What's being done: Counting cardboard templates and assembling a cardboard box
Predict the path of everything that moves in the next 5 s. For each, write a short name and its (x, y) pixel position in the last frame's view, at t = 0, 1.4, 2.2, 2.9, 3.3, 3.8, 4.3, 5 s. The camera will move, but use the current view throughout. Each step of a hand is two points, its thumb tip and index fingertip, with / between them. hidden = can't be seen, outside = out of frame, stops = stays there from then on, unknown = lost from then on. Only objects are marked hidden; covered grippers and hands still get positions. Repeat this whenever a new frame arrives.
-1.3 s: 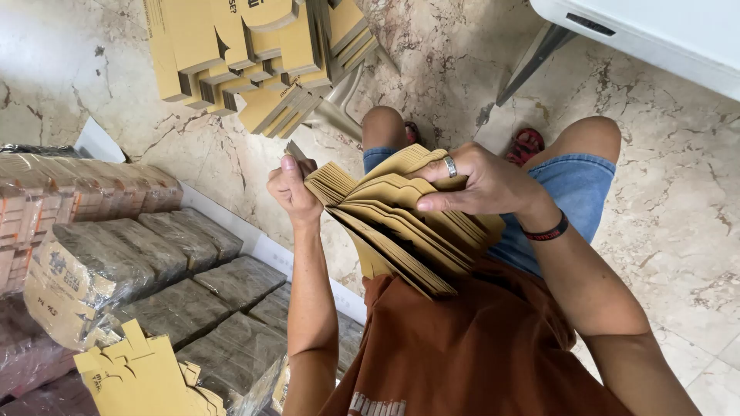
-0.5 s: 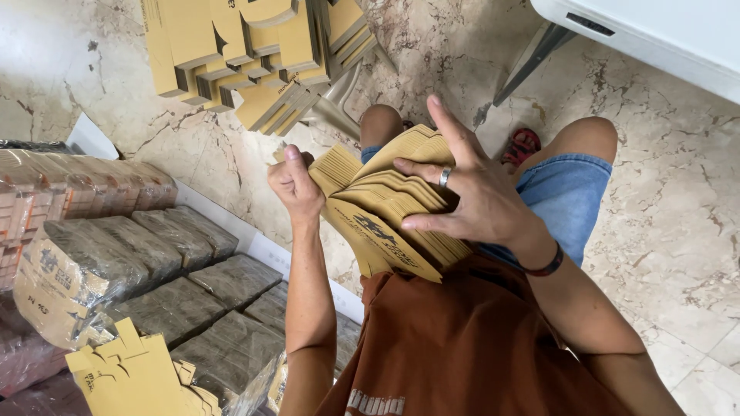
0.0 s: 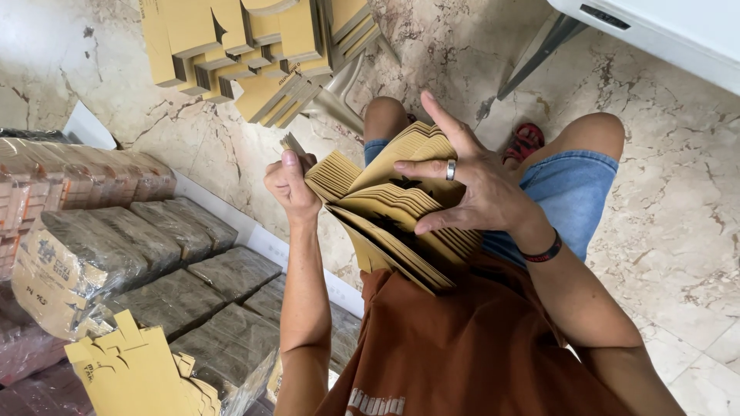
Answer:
left hand: (289, 155)/(298, 193) (305, 144)/(313, 185) (304, 147)/(307, 187) (304, 147)/(306, 188) (311, 140)/(310, 181) (308, 147)/(306, 186) (308, 147)/(306, 186) (295, 167)/(305, 199)
right hand: (418, 225)/(398, 169) (403, 224)/(392, 169) (415, 225)/(390, 170) (404, 205)/(395, 170) (417, 198)/(389, 169) (411, 233)/(388, 180) (410, 235)/(388, 181) (404, 262)/(379, 204)

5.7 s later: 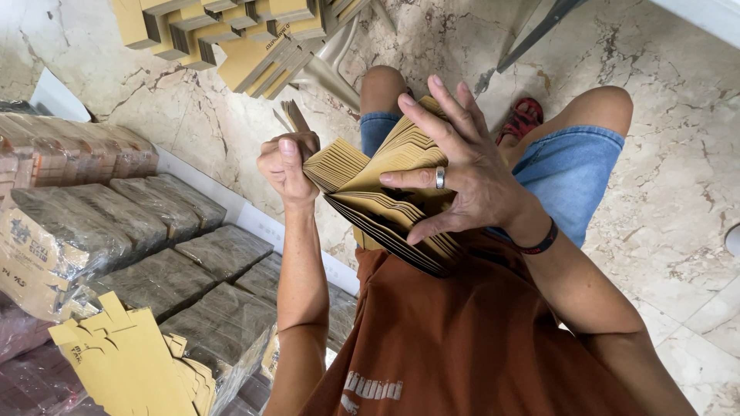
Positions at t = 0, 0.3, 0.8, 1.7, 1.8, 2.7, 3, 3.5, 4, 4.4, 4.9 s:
stack of printed tan cardboard box templates: (387, 194) (388, 195) (385, 199) (387, 188) (387, 188) (394, 189) (408, 193) (413, 194) (421, 182) (418, 187) (420, 195)
left hand: (289, 141)/(299, 175) (290, 141)/(300, 174) (290, 142)/(302, 177) (298, 127)/(298, 167) (299, 128)/(299, 166) (307, 123)/(304, 163) (326, 126)/(318, 166) (328, 125)/(319, 164) (320, 130)/(331, 167) (314, 142)/(327, 175) (308, 146)/(325, 177)
right hand: (406, 243)/(379, 179) (408, 246)/(381, 179) (408, 250)/(380, 183) (415, 182)/(377, 172) (420, 194)/(375, 176) (397, 210)/(390, 177) (435, 195)/(413, 172) (435, 206)/(448, 198) (441, 192)/(439, 171) (429, 199)/(447, 174) (427, 214)/(443, 188)

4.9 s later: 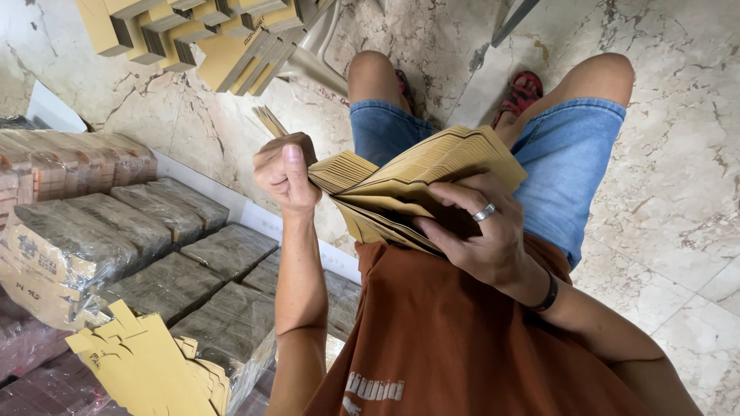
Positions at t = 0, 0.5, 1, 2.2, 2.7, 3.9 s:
stack of printed tan cardboard box templates: (410, 191) (408, 191) (410, 194) (487, 126) (509, 129) (497, 147)
left hand: (291, 149)/(313, 178) (296, 141)/(316, 172) (296, 141)/(320, 171) outside/(495, 46) (620, 125)/(631, 98) (402, 72)/(380, 81)
right hand: (418, 210)/(432, 184) (427, 205)/(429, 194) (422, 214)/(423, 217) (576, 133)/(561, 137) (609, 157)/(602, 160) (721, 162)/(722, 202)

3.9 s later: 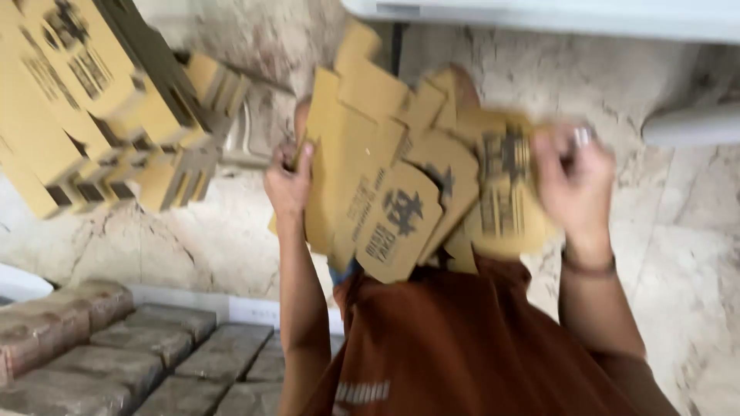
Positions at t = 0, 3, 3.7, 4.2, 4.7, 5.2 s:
stack of printed tan cardboard box templates: (399, 179) (385, 184) (412, 170) (432, 157) (406, 173) (407, 173)
right hand: (543, 136)/(560, 162) (493, 123)/(484, 110) (515, 174)/(517, 156) (480, 188)/(466, 166) (444, 197)/(446, 189) (449, 190)/(458, 182)

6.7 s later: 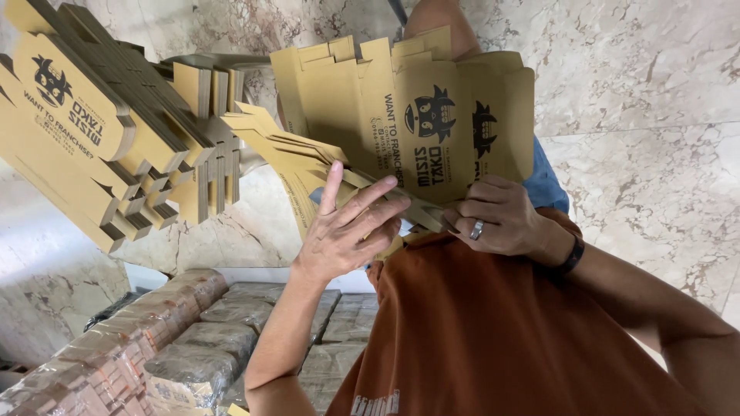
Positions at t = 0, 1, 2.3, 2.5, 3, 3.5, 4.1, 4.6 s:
stack of printed tan cardboard box templates: (387, 144) (383, 145) (384, 143) (389, 145) (389, 150) (388, 140) (392, 143) (421, 145)
left hand: (396, 215)/(396, 229) (406, 210)/(397, 223) (388, 161)/(404, 164) (399, 167)/(407, 167) (388, 234)/(393, 225) (394, 211)/(399, 206) (314, 128)/(273, 111) (372, 157)/(330, 130)
right hand: (447, 209)/(459, 223) (429, 197)/(445, 196) (437, 101)/(451, 72) (435, 157)/(434, 152) (484, 131)/(473, 114) (472, 146)/(469, 121) (508, 78)/(535, 60) (487, 120)/(494, 98)

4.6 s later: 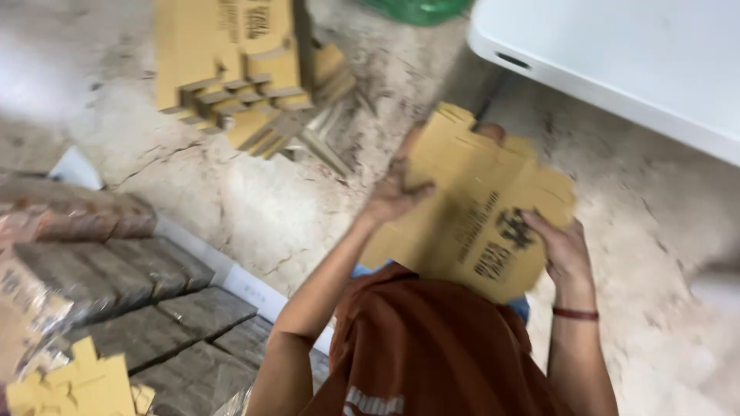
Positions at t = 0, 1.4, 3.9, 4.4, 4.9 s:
stack of printed tan cardboard box templates: (468, 208) outside outside outside outside
left hand: (435, 190)/(408, 159) outside outside outside outside
right hand: (524, 219)/(532, 210) outside unknown

